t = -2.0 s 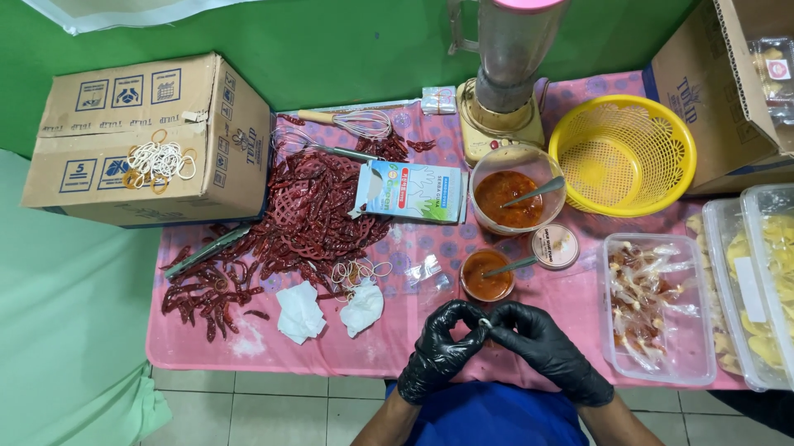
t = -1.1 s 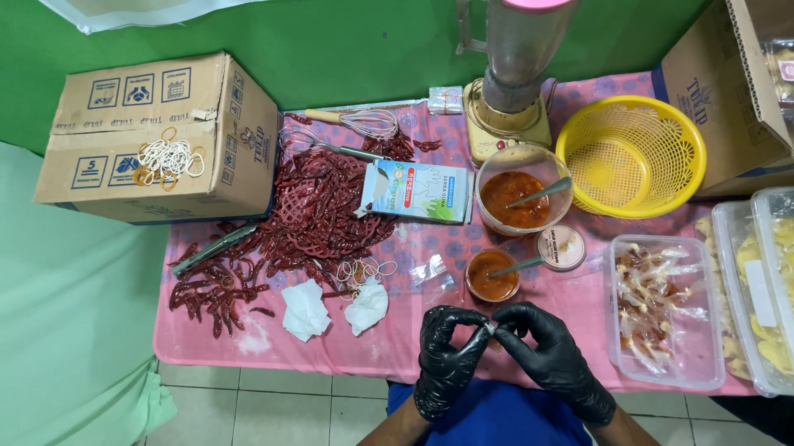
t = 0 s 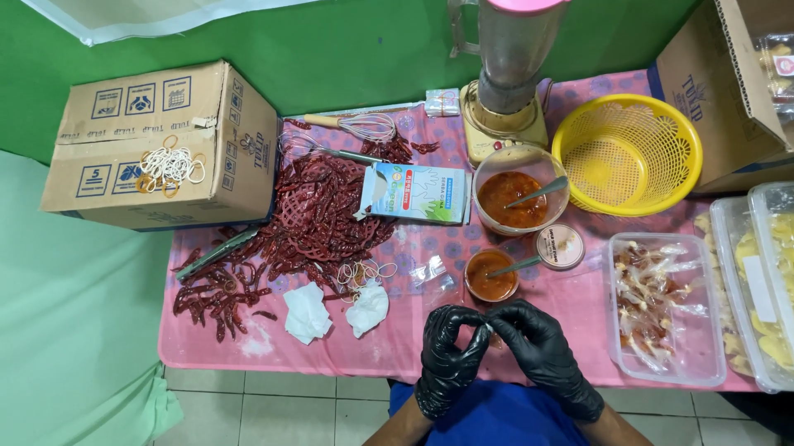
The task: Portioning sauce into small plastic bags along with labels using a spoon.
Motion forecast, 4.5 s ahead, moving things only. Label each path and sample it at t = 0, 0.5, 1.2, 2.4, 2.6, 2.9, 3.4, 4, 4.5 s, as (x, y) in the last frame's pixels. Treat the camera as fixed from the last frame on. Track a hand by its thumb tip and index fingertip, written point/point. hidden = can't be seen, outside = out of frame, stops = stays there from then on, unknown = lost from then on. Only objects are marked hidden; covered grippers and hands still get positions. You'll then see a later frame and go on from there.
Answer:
small clear plastic bag: (435, 280) (435, 280) (435, 280) (435, 280) (435, 280) (445, 282) (478, 336) (481, 330) (478, 323)
left hand: (482, 322)/(482, 308) (499, 323)/(493, 314) (483, 318)/(483, 319) (414, 228)/(415, 217) (421, 238)/(422, 235) (458, 298)/(445, 283) (480, 345)/(480, 341) (480, 334)/(476, 329) (469, 328)/(446, 301)
right hand: (496, 321)/(489, 318) (505, 319)/(499, 314) (518, 302)/(513, 305) (636, 306)/(638, 292) (559, 325)/(555, 307) (501, 330)/(495, 318) (480, 327)/(473, 325) (491, 330)/(485, 322) (492, 326)/(491, 321)

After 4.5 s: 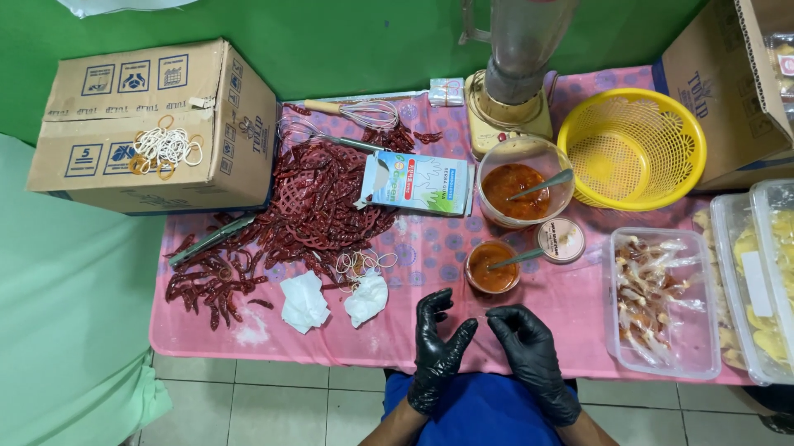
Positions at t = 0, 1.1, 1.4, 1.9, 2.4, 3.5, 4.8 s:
left hand: (472, 322)/(448, 295) (479, 335)/(456, 314) (467, 330)/(468, 330) (481, 326)/(476, 333) (464, 320)/(469, 305) (474, 316)/(470, 309) (489, 325)/(465, 293)

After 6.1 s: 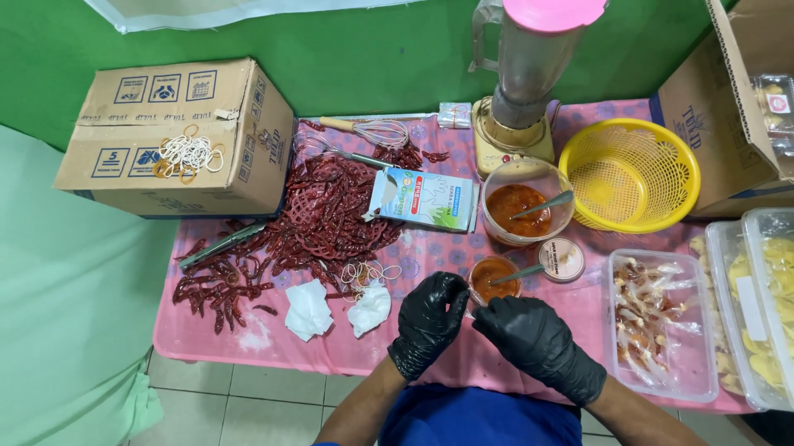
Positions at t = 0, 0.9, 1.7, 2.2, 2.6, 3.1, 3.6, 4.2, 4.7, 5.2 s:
small clear plastic bag: (471, 308) (481, 303) (476, 316) (473, 314) (466, 315) (456, 300) (448, 297) (464, 300) (471, 301) (464, 300)
small metal spoon: (517, 274) (517, 274) (517, 274) (517, 274) (501, 287) (508, 284) (530, 283) (546, 283) (528, 300) (501, 316)
left hand: (461, 288)/(464, 287) (494, 306)/(478, 285) (480, 313)/(485, 299) (501, 325)/(483, 299) (489, 324)/(471, 300) (476, 299)/(467, 284) (471, 295)/(463, 281) (481, 296)/(468, 281) (490, 300)/(476, 281) (484, 299)/(472, 280)
right hand: (484, 317)/(484, 323) (485, 325)/(496, 296) (482, 344)/(476, 317) (561, 295)/(575, 273) (515, 291)/(504, 280) (527, 291)/(518, 278) (567, 279)/(552, 276) (590, 280)/(571, 279) (575, 296)/(554, 293) (539, 347)/(525, 331)

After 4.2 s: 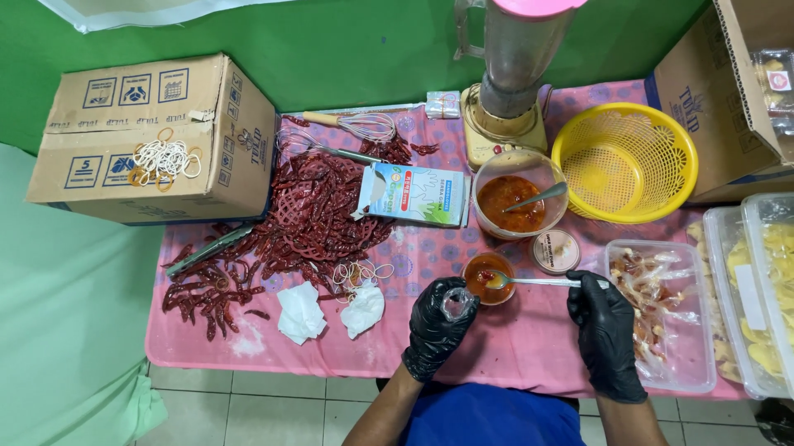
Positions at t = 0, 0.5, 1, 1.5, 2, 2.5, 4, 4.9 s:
small metal spoon: (542, 281) (524, 301) (495, 322) (500, 320) (498, 317) (504, 288) (499, 320) (508, 269)
right hand: (587, 277)/(568, 276) (572, 297)/(551, 293) (536, 353)/(521, 337) (549, 350)/(529, 337) (543, 337)/(529, 327) (533, 286)/(520, 279) (541, 342)/(527, 331) (512, 322)/(521, 286)

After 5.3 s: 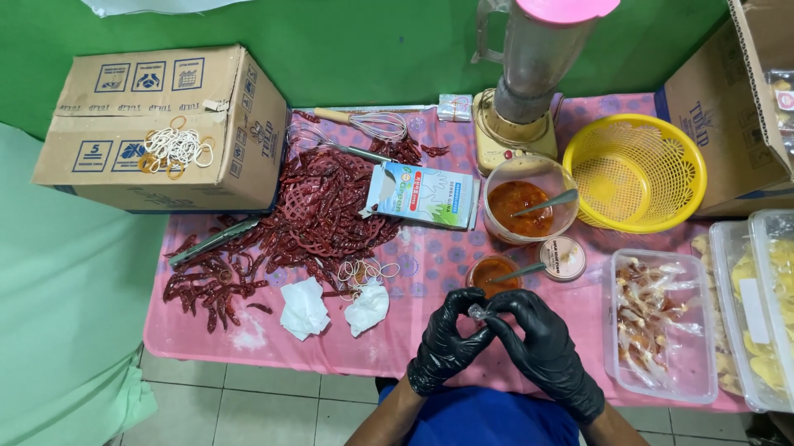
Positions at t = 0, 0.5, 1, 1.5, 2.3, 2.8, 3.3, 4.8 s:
small clear plastic bag: (479, 313) (488, 319) (482, 319) (500, 316) (497, 316) (498, 319) (495, 332) (494, 344)
left hand: (490, 321)/(480, 294) (488, 318)/(482, 313) (481, 316)/(480, 313) (491, 322)/(481, 302) (493, 321)/(484, 318) (502, 322)/(499, 317) (489, 337)/(504, 339) (483, 342)/(496, 333)
right hand: (490, 318)/(491, 306) (485, 317)/(479, 309) (487, 317)/(487, 316) (499, 315)/(493, 312) (518, 308)/(516, 303) (507, 310)/(502, 311) (504, 358)/(498, 293) (511, 356)/(499, 349)

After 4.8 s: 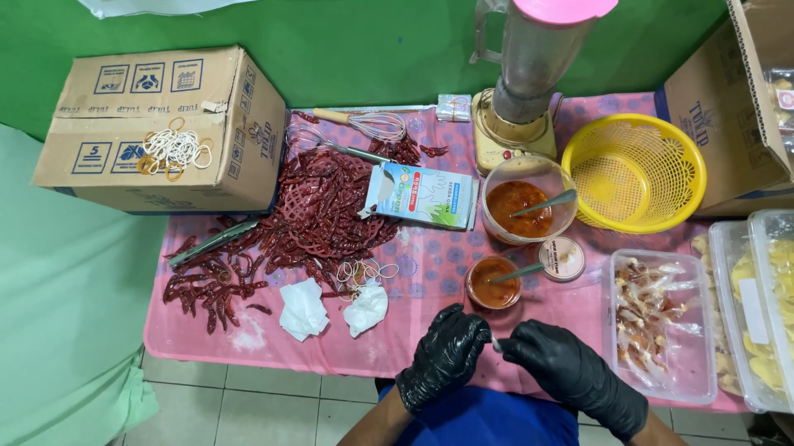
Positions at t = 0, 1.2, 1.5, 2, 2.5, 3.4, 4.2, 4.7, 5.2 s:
small clear plastic bag: (494, 343) (506, 325) (504, 323) (507, 321) (506, 322) (498, 309) (495, 308) (498, 320) (491, 329)
left hand: (483, 342)/(496, 332) (487, 330)/(497, 320) (488, 329)/(489, 316) (501, 327)/(504, 317) (497, 329)/(498, 328) (497, 316)/(492, 306) (492, 312)/(492, 307) (502, 329)/(498, 319) (497, 333)/(494, 334)
right hand: (511, 356)/(499, 348) (532, 323)/(517, 327) (526, 324)/(522, 325) (528, 308)/(515, 305) (525, 309)/(514, 306) (505, 324)/(502, 323) (506, 324)/(506, 316) (507, 328)/(503, 331) (505, 329)/(491, 315)

